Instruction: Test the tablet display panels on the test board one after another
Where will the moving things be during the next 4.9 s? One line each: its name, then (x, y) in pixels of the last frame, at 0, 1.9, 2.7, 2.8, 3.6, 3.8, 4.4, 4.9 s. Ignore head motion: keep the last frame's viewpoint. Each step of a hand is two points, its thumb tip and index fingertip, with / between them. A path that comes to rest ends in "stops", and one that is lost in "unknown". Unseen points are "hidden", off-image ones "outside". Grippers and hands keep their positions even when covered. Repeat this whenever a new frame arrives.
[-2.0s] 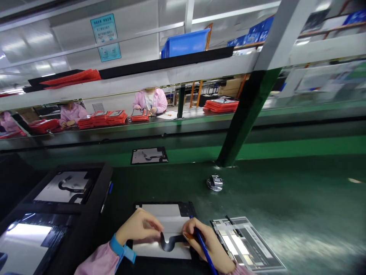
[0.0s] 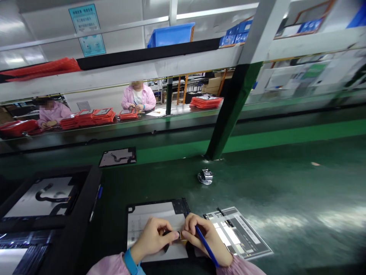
tablet display panel: (157, 228) (152, 207) (155, 205) (155, 205) (160, 205) (160, 205) (159, 208) (162, 201)
blue pen: (206, 245) (233, 219) (198, 212) (198, 213) (201, 213) (201, 213) (204, 202) (207, 201)
test board with orange ribbon cable: (238, 235) (225, 237) (239, 232) stops
left hand: (181, 233)/(173, 242) (124, 202)/(122, 194) (131, 206)/(119, 193) unknown
right hand: (181, 235)/(195, 236) (215, 210)/(216, 208) (183, 212)/(190, 191) (183, 212)/(190, 191) (186, 211)/(195, 188) (185, 212)/(195, 189) (184, 196)/(185, 185) (189, 193)/(204, 202)

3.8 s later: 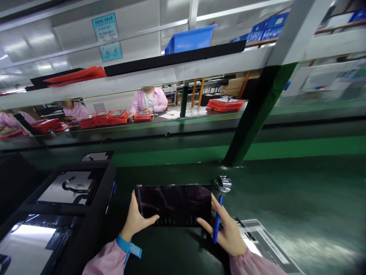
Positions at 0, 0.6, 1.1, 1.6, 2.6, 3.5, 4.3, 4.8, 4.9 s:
blue pen: (218, 218) (222, 207) (226, 206) (227, 208) (203, 180) (222, 188) (234, 199) (170, 211) (166, 215)
left hand: (156, 213)/(138, 186) (140, 194)/(136, 183) (146, 214)/(145, 221) (146, 205)/(145, 198) (144, 203)/(141, 195) unknown
right hand: (200, 215)/(212, 193) (200, 199)/(201, 188) (206, 196)/(222, 207) (206, 197)/(223, 208) (182, 186)/(196, 182) (203, 178)/(217, 184) (218, 186)/(217, 191) (173, 205)/(165, 197) (166, 208)/(155, 200)

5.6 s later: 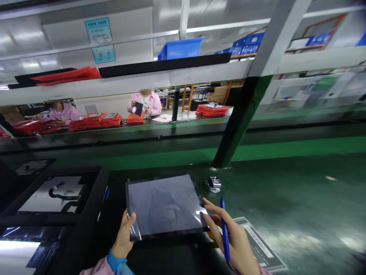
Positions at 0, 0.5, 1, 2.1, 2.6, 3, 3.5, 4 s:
tablet display panel: (166, 207) (165, 207) (164, 207) (168, 221) (170, 254) (171, 251) (173, 252) (176, 255)
blue pen: (225, 230) (227, 233) (255, 230) (236, 245) (237, 255) (238, 262) (239, 271) outside
test board with orange ribbon cable: (252, 244) (252, 244) (242, 244) (253, 245) stops
left hand: (135, 210)/(133, 202) (135, 209)/(132, 199) (133, 208)/(134, 200) (135, 225)/(132, 210) (145, 254)/(144, 252) (135, 244)/(148, 243) (131, 243)/(146, 244) (150, 238)/(156, 233)
right hand: (205, 217)/(205, 210) (206, 219)/(207, 215) (233, 217)/(233, 213) (211, 233)/(211, 217) unknown

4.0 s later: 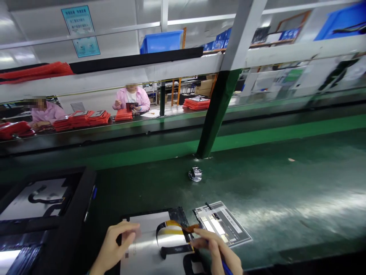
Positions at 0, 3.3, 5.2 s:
tablet display panel: (158, 243) hidden (109, 163)
tablet display panel: (14, 254) outside hidden
tablet display panel: (37, 198) (37, 198) (47, 181)
blue pen: (225, 266) hidden (64, 202)
left hand: (135, 231)/(141, 225) (25, 253)/(28, 248) unknown

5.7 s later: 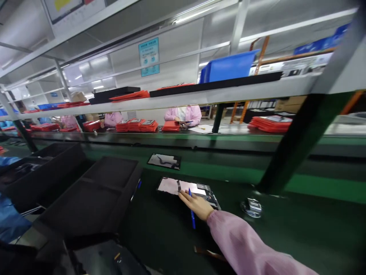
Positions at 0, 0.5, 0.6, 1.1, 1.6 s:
tablet display panel: hidden (146, 261) (146, 259) (167, 235) (191, 244)
blue pen: (192, 209) (201, 212) (206, 219) (259, 266) (245, 262)
right hand: (191, 198)/(177, 195) (194, 216)/(188, 206) (200, 224)/(191, 210) (252, 251)/(234, 231) (238, 252)/(220, 235)

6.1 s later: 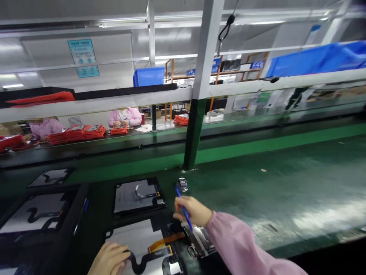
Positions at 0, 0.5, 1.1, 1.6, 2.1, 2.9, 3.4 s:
tablet display panel: hidden (145, 256) (143, 243) (141, 248) (142, 248) (144, 251) hidden
blue pen: (184, 209) (182, 228) (171, 225) (170, 233) (170, 235) (200, 221) (207, 225)
test board with orange ribbon cable: (201, 240) (203, 230) (202, 230) (202, 230) (202, 230) (199, 237) (201, 236)
right hand: (177, 211)/(177, 208) (171, 237)/(178, 232) (161, 223)/(169, 228) (158, 233)/(168, 235) (159, 235)/(167, 237) (186, 216)/(194, 223) (200, 225)/(196, 223)

